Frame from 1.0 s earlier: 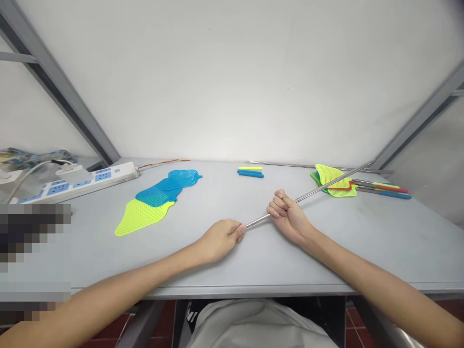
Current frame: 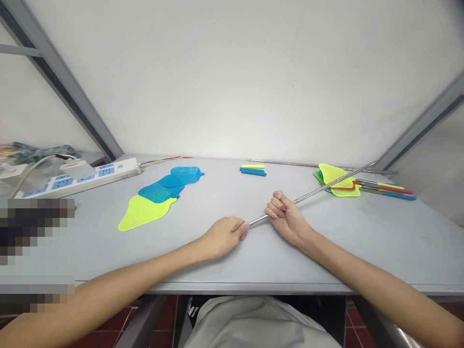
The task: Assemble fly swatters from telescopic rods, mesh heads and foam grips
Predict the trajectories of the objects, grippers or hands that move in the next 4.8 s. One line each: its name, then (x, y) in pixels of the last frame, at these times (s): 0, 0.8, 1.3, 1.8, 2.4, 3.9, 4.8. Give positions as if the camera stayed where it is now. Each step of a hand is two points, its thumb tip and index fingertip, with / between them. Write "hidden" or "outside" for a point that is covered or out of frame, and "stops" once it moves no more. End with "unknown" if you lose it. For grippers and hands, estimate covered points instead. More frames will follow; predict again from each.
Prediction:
silver telescopic metal rod: (306, 196) (306, 193) (308, 190) (301, 194) (301, 193) (295, 199) (294, 195)
left hand: (249, 224)/(240, 241) (257, 230)/(247, 250) (256, 220)/(257, 240) (252, 216)/(251, 234) (249, 214)/(250, 229) (252, 220)/(248, 230) (255, 223)/(253, 238)
right hand: (279, 190)/(281, 199) (277, 191)/(281, 200) (288, 182)/(287, 188) (299, 180)/(300, 179) (320, 176)/(325, 176) (310, 182)/(317, 184) (303, 176)/(308, 178)

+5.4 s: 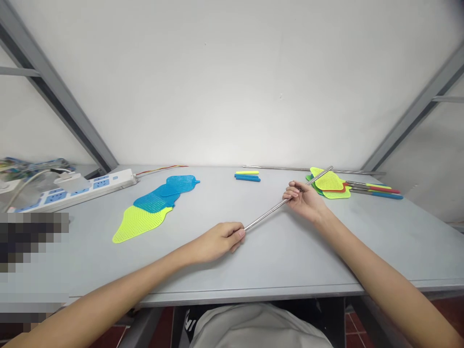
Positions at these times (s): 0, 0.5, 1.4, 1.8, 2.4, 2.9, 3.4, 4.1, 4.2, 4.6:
silver telescopic metal rod: (285, 201) (286, 200) (293, 205) stops
right hand: (293, 183)/(297, 184) (300, 180)/(306, 186) (312, 179)/(316, 197) (311, 179)/(314, 198) (307, 182)/(311, 201) (306, 182)/(310, 202) stops

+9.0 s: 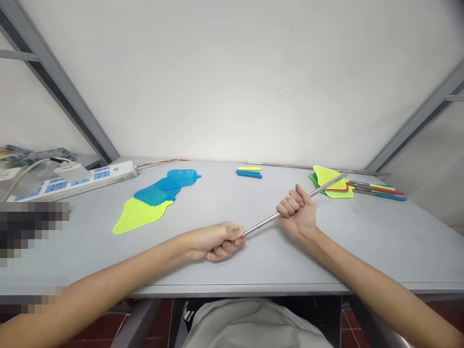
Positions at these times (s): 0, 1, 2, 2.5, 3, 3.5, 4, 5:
silver telescopic metal rod: (290, 207) (289, 208) (289, 209) (288, 210) (287, 210) (292, 205) (289, 212) (296, 218)
left hand: (248, 230)/(236, 245) (248, 232)/(236, 244) (249, 233)/(237, 244) (250, 231)/(237, 245) (252, 232)/(239, 245) (251, 227)/(250, 246) (244, 230)/(237, 234) (252, 235)/(246, 238)

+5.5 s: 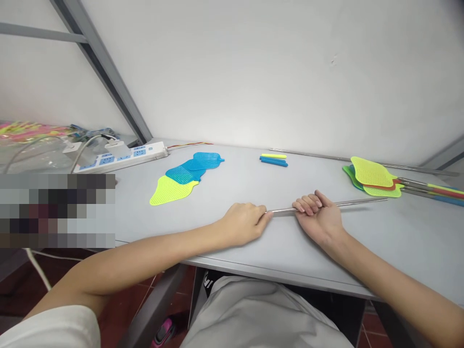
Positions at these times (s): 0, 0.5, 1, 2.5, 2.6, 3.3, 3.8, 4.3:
left hand: (274, 216)/(261, 221) (271, 213)/(260, 217) (269, 210)/(258, 214) (266, 218)/(259, 224) (266, 217)/(259, 224) (272, 216)/(264, 225) (274, 208)/(271, 223) (276, 211)/(264, 222)
right hand: (314, 193)/(322, 207) (323, 186)/(325, 197) (327, 185)/(331, 196) (330, 190)/(336, 205) (332, 190)/(337, 205) (334, 183)/(338, 201) stops

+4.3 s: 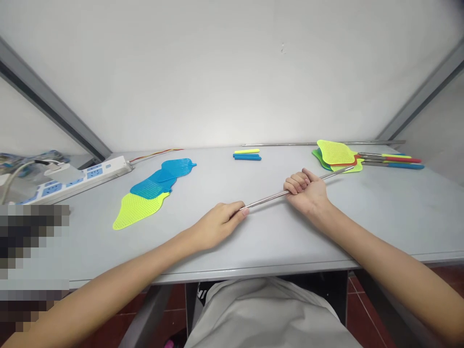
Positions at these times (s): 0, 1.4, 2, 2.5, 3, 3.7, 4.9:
silver telescopic metal rod: (294, 190) (299, 191) (305, 188) (305, 187) (299, 184) (299, 184) (277, 179)
left hand: (248, 210)/(240, 223) (248, 209)/(239, 226) (250, 207)/(241, 223) (252, 207)/(244, 223) (250, 205)/(256, 230) (251, 203)/(242, 225) (230, 183)/(233, 192)
right hand: (302, 171)/(309, 184) (306, 171)/(310, 188) (310, 166)/(312, 187) (308, 167)/(312, 188) (303, 163)/(308, 181) (301, 163)/(306, 181) (311, 162)/(307, 168)

